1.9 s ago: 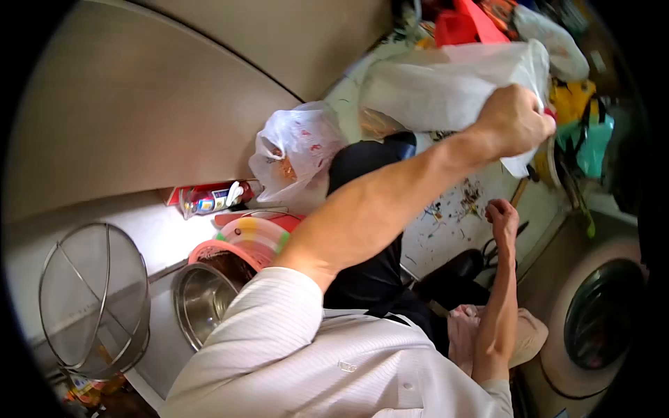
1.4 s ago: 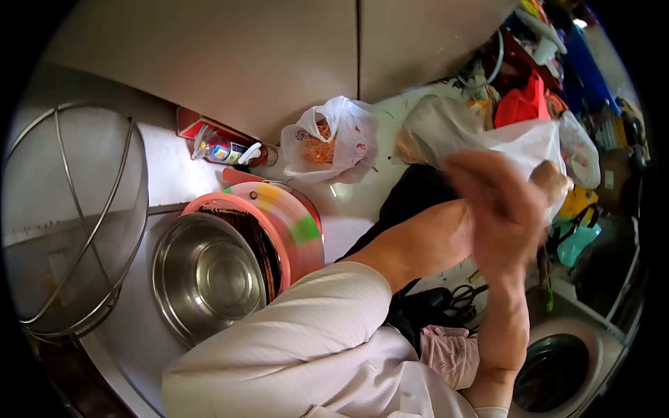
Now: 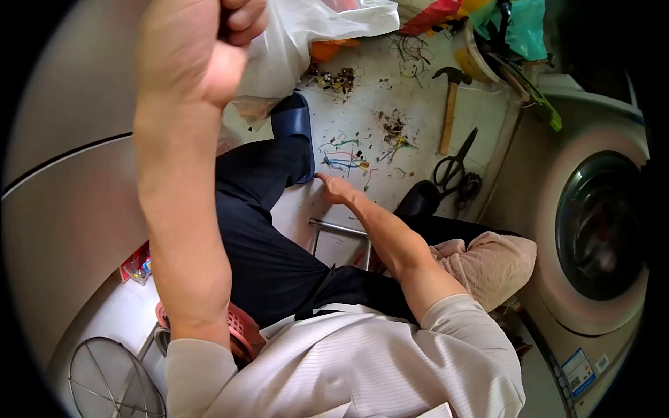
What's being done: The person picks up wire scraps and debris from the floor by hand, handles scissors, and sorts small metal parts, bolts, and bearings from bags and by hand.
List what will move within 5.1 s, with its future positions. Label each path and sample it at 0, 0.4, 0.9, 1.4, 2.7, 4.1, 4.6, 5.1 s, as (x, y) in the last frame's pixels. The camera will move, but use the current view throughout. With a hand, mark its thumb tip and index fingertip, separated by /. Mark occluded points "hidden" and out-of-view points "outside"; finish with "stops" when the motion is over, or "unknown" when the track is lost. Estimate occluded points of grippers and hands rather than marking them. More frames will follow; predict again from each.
white plastic bag: (298, 37) (324, 30) (327, 19) (340, 19) (322, 34) (399, 26) (364, 21) (378, 15)
bunch of colorful wire scraps: (345, 159) (360, 148) (390, 145) (390, 138) stops
right hand: (323, 191)/(313, 174) (355, 160)/(350, 147) (351, 137)/(359, 139) (365, 143)/(370, 142) (357, 200)/(339, 184) (590, 377)/(597, 372) unknown

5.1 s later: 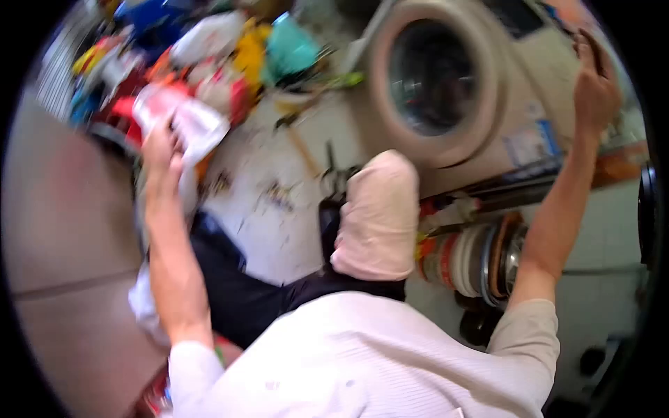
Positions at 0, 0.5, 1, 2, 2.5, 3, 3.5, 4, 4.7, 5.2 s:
white plastic bag: (186, 125) (189, 136) (186, 118) (192, 112) (192, 115) (188, 120) (188, 121) (195, 114) (184, 111) (179, 121)
bunch of colorful wire scraps: (275, 196) (275, 196) (275, 196) (275, 196) (268, 185) (267, 181) stops
left hand: (171, 109)/(165, 127) (162, 107)/(160, 123) (162, 111)/(160, 124) (171, 110)/(175, 119) (170, 115)/(176, 123) (164, 122)/(173, 126) (167, 119)/(177, 123) (178, 111)/(179, 122) (179, 109)/(175, 123) (169, 123)/(166, 135)
right hand: (581, 46)/(576, 31) (280, 204)/(278, 200) (244, 216)/(242, 212) (292, 174)/(296, 171) (276, 178)/(278, 171) (262, 192)/(263, 186) (264, 190)/(263, 188) (266, 181)/(268, 183) (252, 160)/(252, 157) (245, 105)/(242, 104)

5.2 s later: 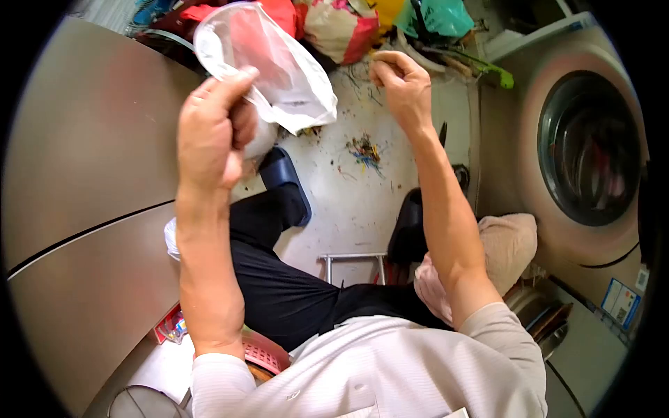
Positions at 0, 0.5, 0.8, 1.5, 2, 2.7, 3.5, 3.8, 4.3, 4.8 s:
white plastic bag: (270, 71) (266, 70) (268, 68) (262, 66) (227, 68) (264, 73) (281, 61) (282, 59) (274, 62) (259, 66)
bunch of colorful wire scraps: (365, 152) (365, 152) (357, 140) (389, 129) (268, 112) hidden hidden hidden hidden hidden
small clump of wire bits and debris: hidden hidden hidden (357, 153) (357, 153) (366, 152) (368, 150) (366, 146) (374, 151) (319, 61)
left hand: (249, 72)/(241, 93) (226, 79)/(226, 97) (229, 75)/(234, 94) (245, 74)/(241, 91) (227, 78)/(219, 103) (227, 75)/(227, 96) (249, 73)/(251, 88) (247, 70)/(250, 87) (243, 71)/(246, 86) (243, 76)/(237, 97)
right hand: (377, 63)/(374, 59) (370, 168)/(393, 150) (355, 155)/(360, 135) (387, 120)/(389, 117) (257, 87)/(246, 69) (356, 169)/(355, 161) (388, 142)/(393, 137) (361, 150)/(372, 142) (377, 152)/(376, 150) (321, 43)/(320, 34)

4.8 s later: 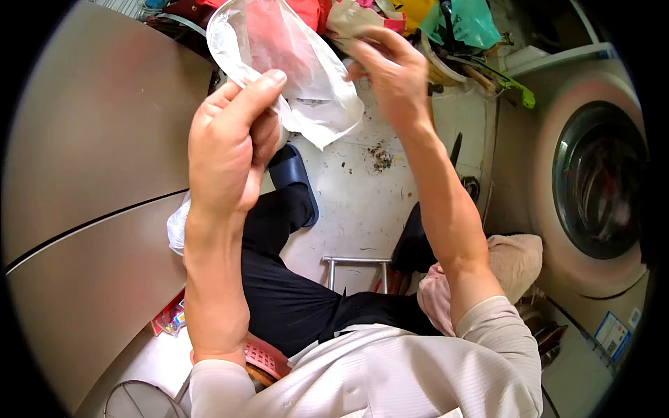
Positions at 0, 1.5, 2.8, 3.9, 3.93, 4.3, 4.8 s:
white plastic bag: (291, 68) (318, 79) (318, 73) (288, 113) (288, 113) (296, 109) (308, 105)
left hand: (272, 78)/(263, 101) (274, 76)/(281, 94) (271, 79)/(280, 84) (258, 71)/(245, 106) (260, 69)/(247, 106) (268, 64)/(257, 98) (284, 64)/(263, 99)
right hand: (355, 46)/(353, 36) (384, 155)/(389, 157) (397, 129)/(399, 128) (358, 236)/(348, 221) (358, 236)/(347, 222) (363, 227)/(345, 222) (372, 221)/(352, 213)

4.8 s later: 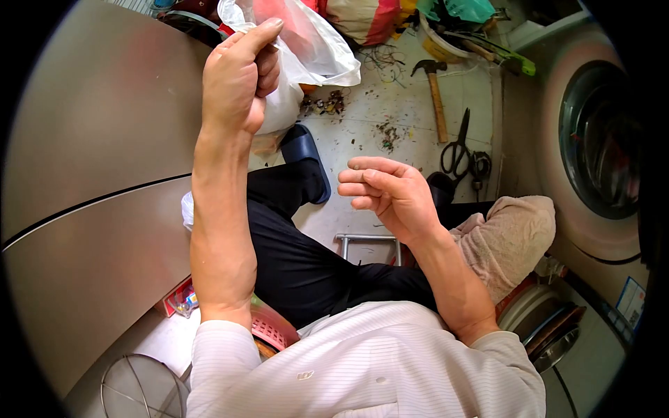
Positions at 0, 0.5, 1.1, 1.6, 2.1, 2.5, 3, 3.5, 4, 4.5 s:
white plastic bag: (298, 54) (270, 27) (248, 42) (217, 51) (239, 48) (255, 47) (262, 53) (265, 52) stops
left hand: (275, 24)/(259, 51) (251, 27)/(236, 50) (230, 63)/(221, 75) (185, 79)/(184, 87) (194, 64)/(183, 88) (195, 67)/(190, 79) (196, 68)/(200, 74) (203, 67)/(206, 75) (204, 65)/(208, 71) (217, 55)/(216, 71)
right hand: (370, 167)/(352, 163) (357, 163)/(353, 166) (355, 45)/(355, 33) (352, 48)/(355, 28) (412, 107)/(411, 103) (396, 151)/(415, 136) (389, 117)/(391, 110) (399, 144)/(409, 132) (376, 143)/(377, 137) (405, 120)/(404, 122)

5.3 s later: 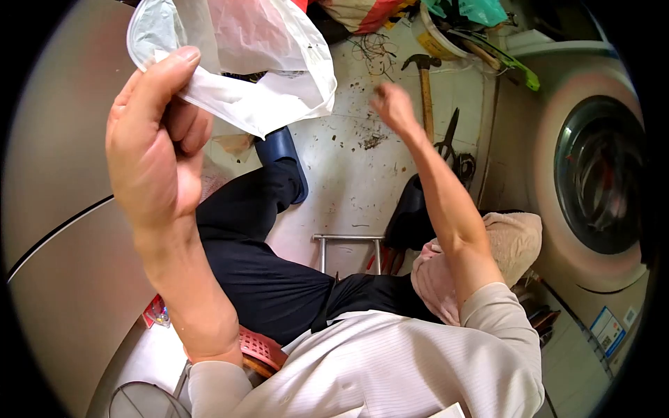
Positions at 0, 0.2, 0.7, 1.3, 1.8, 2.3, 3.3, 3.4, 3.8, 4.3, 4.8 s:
white plastic bag: (243, 63) (250, 60) (248, 66) (187, 65) (132, 85) (120, 123) (80, 88) (80, 83) (105, 86) (97, 97) (121, 90)
small round metal part: hidden hidden hidden hidden hidden hidden (134, 116) (148, 100) (164, 99) (186, 98) (204, 103)
left hand: (176, 57)/(174, 85) (182, 56)/(186, 74) (193, 44)/(191, 71) (168, 61)/(150, 105) (47, 129)/(57, 168) (42, 148)/(57, 186) (102, 77)/(137, 20) (105, 73)/(139, 14) (141, 43)/(191, 0) (150, 35)/outside (183, 41)/(222, 27)
right hand: (371, 98)/(376, 89) (370, 145)/(378, 129) (377, 147)/(382, 145) (270, 18)/(277, 9) (197, 15)/(215, 8) (134, 56)/(151, 43) (150, 118)/(133, 103) (155, 111)/(138, 87) (185, 104)/(195, 88) (157, 92)/(142, 60) (375, 125)/(375, 82)

